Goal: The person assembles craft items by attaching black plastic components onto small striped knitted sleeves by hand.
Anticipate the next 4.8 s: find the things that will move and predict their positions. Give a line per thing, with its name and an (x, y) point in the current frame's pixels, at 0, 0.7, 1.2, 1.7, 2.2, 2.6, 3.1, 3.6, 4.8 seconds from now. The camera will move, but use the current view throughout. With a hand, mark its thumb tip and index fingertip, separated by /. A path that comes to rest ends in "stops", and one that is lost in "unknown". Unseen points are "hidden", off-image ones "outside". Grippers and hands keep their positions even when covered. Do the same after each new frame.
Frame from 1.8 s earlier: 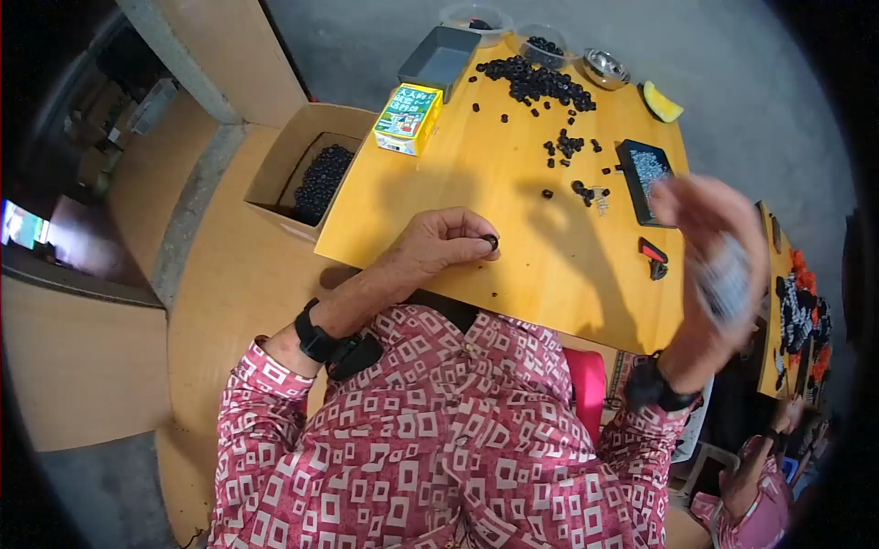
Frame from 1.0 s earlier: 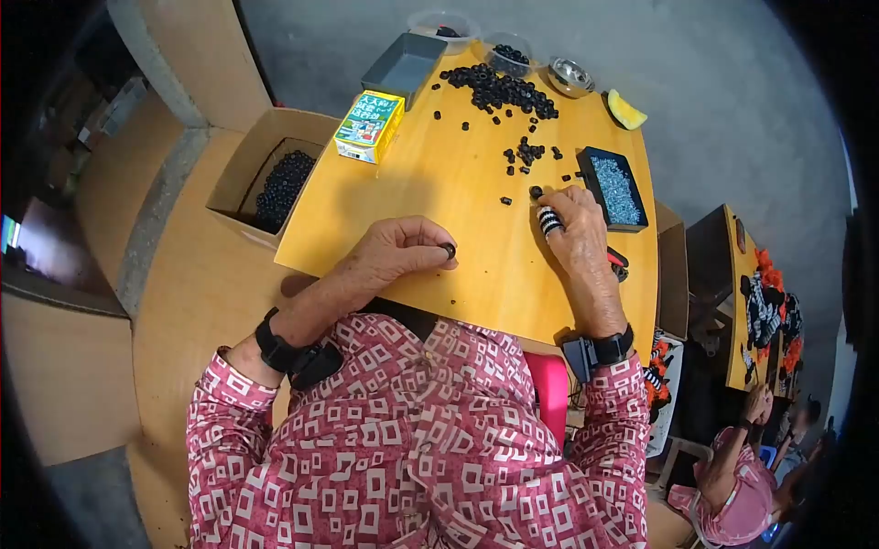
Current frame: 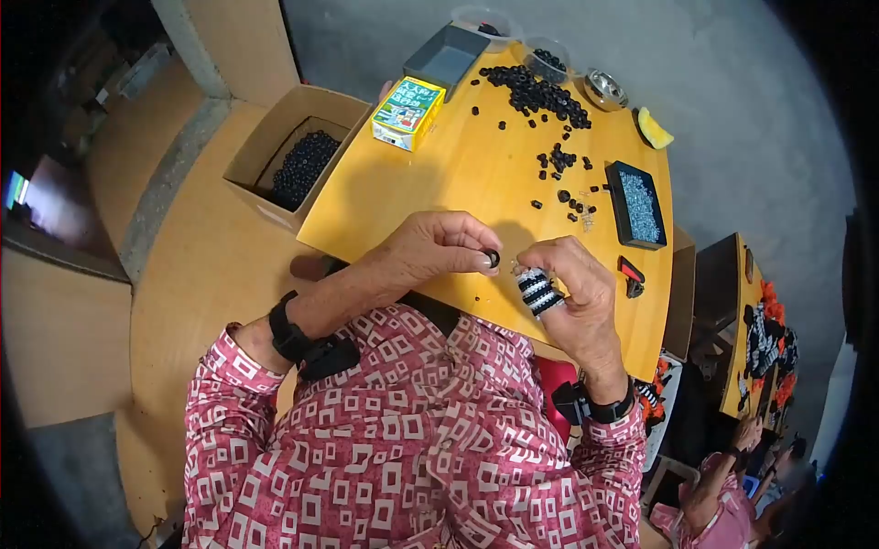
round black plastic cap: (492, 258) (492, 260) (492, 260) (481, 216) (498, 213) (520, 212) (520, 228) (523, 234) (531, 265)
small black plastic cylinder insert: (536, 205) (536, 205) (536, 205) (536, 205) (536, 222) (535, 243) (528, 247) (531, 254) hidden
left hand: (486, 260)/(495, 248) (486, 269)/(496, 254) (483, 264)/(493, 249) (474, 226)/(483, 210) (489, 217)/(498, 204) (517, 219)/(521, 205) (518, 241)/(520, 217) (519, 246)/(522, 225) (521, 269)/(530, 257)
right hand: (529, 280)/(527, 263) (510, 278)/(507, 261) (511, 281)/(509, 256) (567, 220)/(562, 201) (541, 221)/(540, 208) (539, 254)/(544, 235) (532, 260)/(539, 241) (532, 268)/(543, 249) (541, 280)/(542, 256)

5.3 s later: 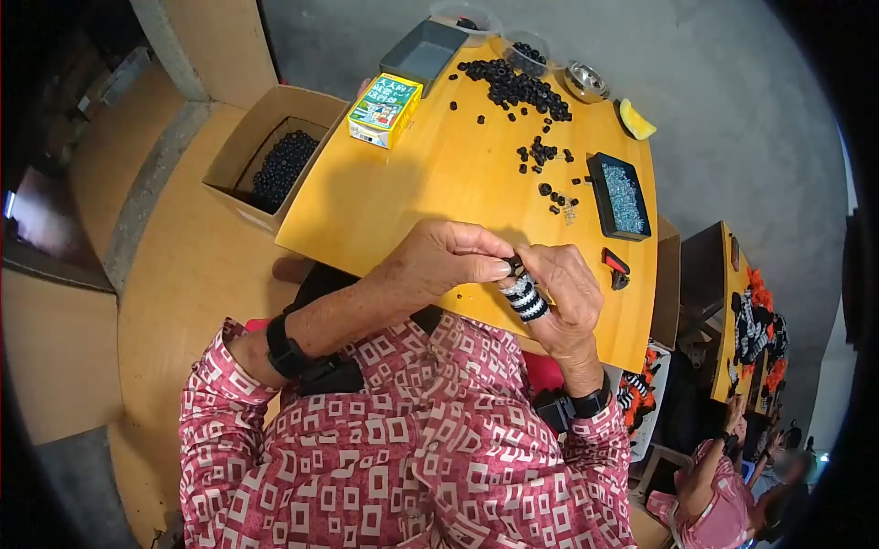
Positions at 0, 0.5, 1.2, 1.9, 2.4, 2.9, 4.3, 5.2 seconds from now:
left hand: (501, 271)/(508, 259) (500, 269)/(504, 260) (496, 266)/(499, 264) (496, 257)/(496, 261) (496, 257)/(498, 263) (496, 267)/(498, 268) (495, 240)/(497, 238) (499, 187)/(517, 196)
right hand: (503, 278)/(521, 248) (496, 276)/(515, 246) (501, 279)/(513, 243) (506, 278)/(511, 238) (510, 281)/(514, 244) (509, 277)/(514, 251) (505, 260)/(514, 251) (473, 255)/(477, 237)

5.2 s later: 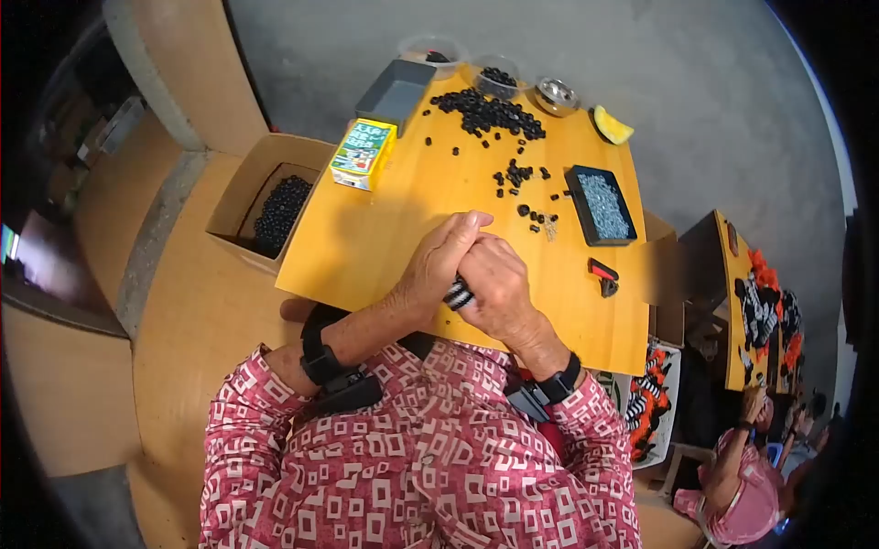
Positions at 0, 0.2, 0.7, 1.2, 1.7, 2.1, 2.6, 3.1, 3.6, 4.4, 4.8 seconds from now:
round black plastic cap: hidden (466, 268) (481, 269) (489, 269) (514, 269) (538, 261) (600, 265) (595, 265) (407, 161) hidden hidden
left hand: (467, 219)/(489, 223) (449, 211)/(475, 221) (457, 254)/(466, 238) (464, 264)/(473, 249) (470, 265)/(477, 244) (510, 255)/(519, 233) (567, 251)/(575, 230) (591, 262)/(598, 227) (399, 174)/(394, 120) (334, 166)/(344, 150) (419, 253)/(421, 211)
right hand: (453, 284)/(453, 267) (459, 271)/(471, 267) (467, 267)/(490, 272) (475, 267)/(496, 268) (493, 260)/(518, 261) (520, 253)/(546, 263) (580, 250)/(608, 266) (587, 268)/(605, 265) (548, 258)/(558, 242) (601, 251)/(604, 236) (600, 240)/(600, 224)

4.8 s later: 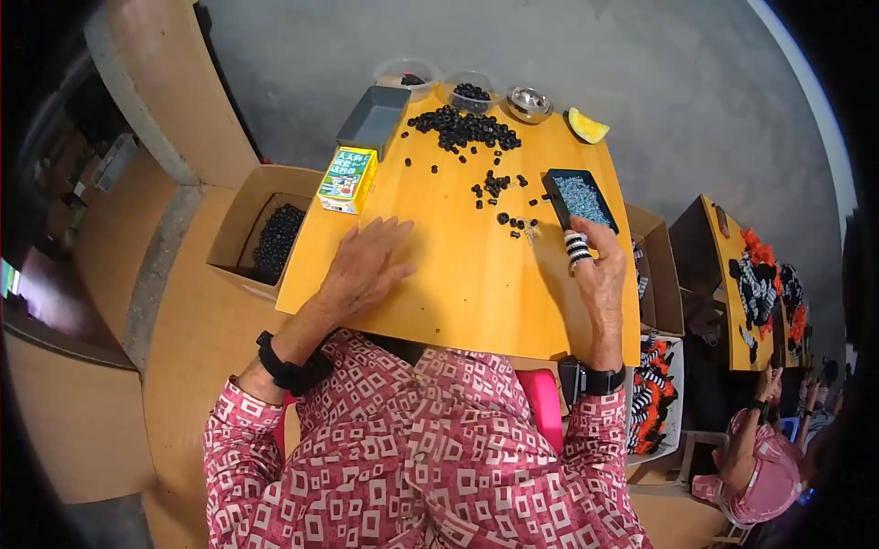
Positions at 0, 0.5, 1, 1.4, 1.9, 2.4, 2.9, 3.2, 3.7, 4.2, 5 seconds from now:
round black plastic cap: (503, 218) hidden hidden hidden hidden (462, 263) (462, 281) (464, 282) (465, 281) (471, 285) (474, 280)
left hand: (406, 267)/(404, 227) (413, 280)/(410, 240) (413, 280)/(410, 242) (413, 279)/(408, 243) (415, 268)/(417, 243) (447, 253)/(455, 259) (448, 278)/(459, 273) (450, 280)/(460, 270) (453, 290)/(460, 271) stops
right hand: (578, 237)/(577, 222) (489, 248)/(500, 219) (486, 251)/(476, 236) (476, 262)/(464, 246) (471, 263)/(464, 247) (466, 275)/(466, 254) (462, 293)/(468, 268) (458, 293)/(471, 268) (463, 293)/(472, 276) (471, 292)/(479, 281) (467, 294)/(475, 271)

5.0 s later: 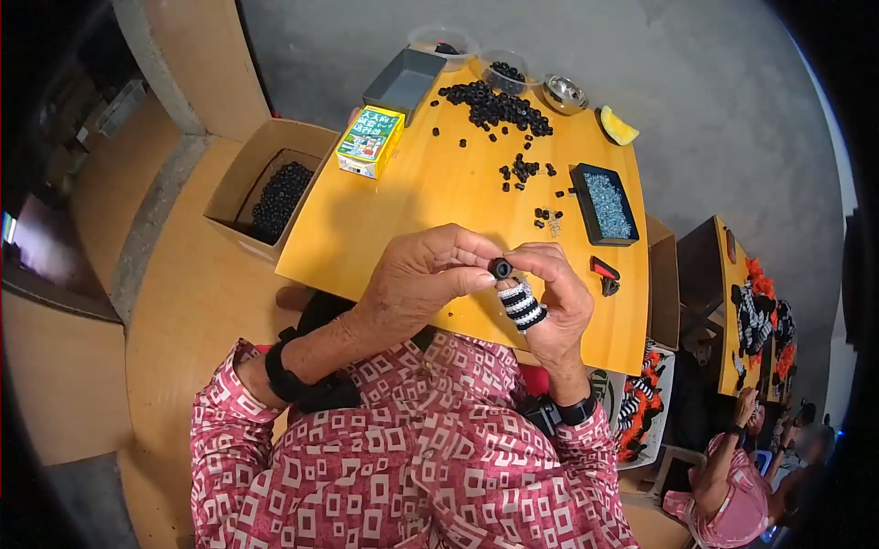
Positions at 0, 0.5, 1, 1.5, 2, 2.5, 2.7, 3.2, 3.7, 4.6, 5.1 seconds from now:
round black plastic cap: (500, 268) (500, 271) hidden hidden hidden hidden hidden hidden hidden (462, 245) (469, 255)
left hand: (483, 279)/(494, 261) (483, 276)/(494, 266) (475, 296)/(477, 291) (443, 236)/(451, 231) (425, 227)/(432, 221) (429, 231)/(437, 225) (430, 233)/(438, 227) (430, 233)/(438, 228) (430, 233)/(438, 228) (453, 245)/(467, 242) (460, 262)/(468, 247)
right hand: (494, 283)/(508, 260) (494, 283)/(510, 262) (493, 272)/(489, 256) (443, 328)/(423, 305) (427, 344)/(410, 329) (549, 214)/(538, 198) (581, 192)/(573, 180) (550, 168)/(536, 151) (532, 162)/(523, 153) (466, 259)/(469, 236) (470, 270)/(479, 250)

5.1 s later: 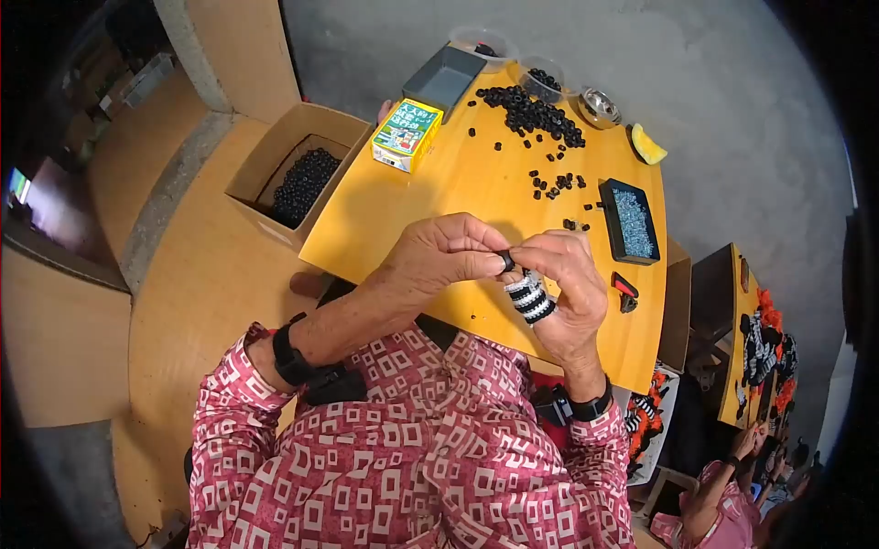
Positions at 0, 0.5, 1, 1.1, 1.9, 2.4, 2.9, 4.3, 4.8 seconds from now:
round black plastic cap: (505, 259) (510, 268) (513, 274) (519, 274) (519, 262) (501, 269) (497, 267) hidden (565, 85)
left hand: (497, 265)/(505, 251) (498, 278)/(508, 260) (474, 278)/(478, 268) (441, 317)/(443, 309) (390, 312)/(401, 294) (391, 311)/(396, 297) (351, 301)/(354, 293) (535, 190)/(539, 194) (563, 77)/(563, 80)
right hand: (504, 274)/(517, 255) (514, 283)/(529, 271) (506, 288)/(517, 263) (513, 288)/(524, 263) (513, 277)/(519, 253) (500, 283)/(503, 261) (494, 280)/(497, 261) (544, 207)/(553, 169) (571, 253)/(567, 219)

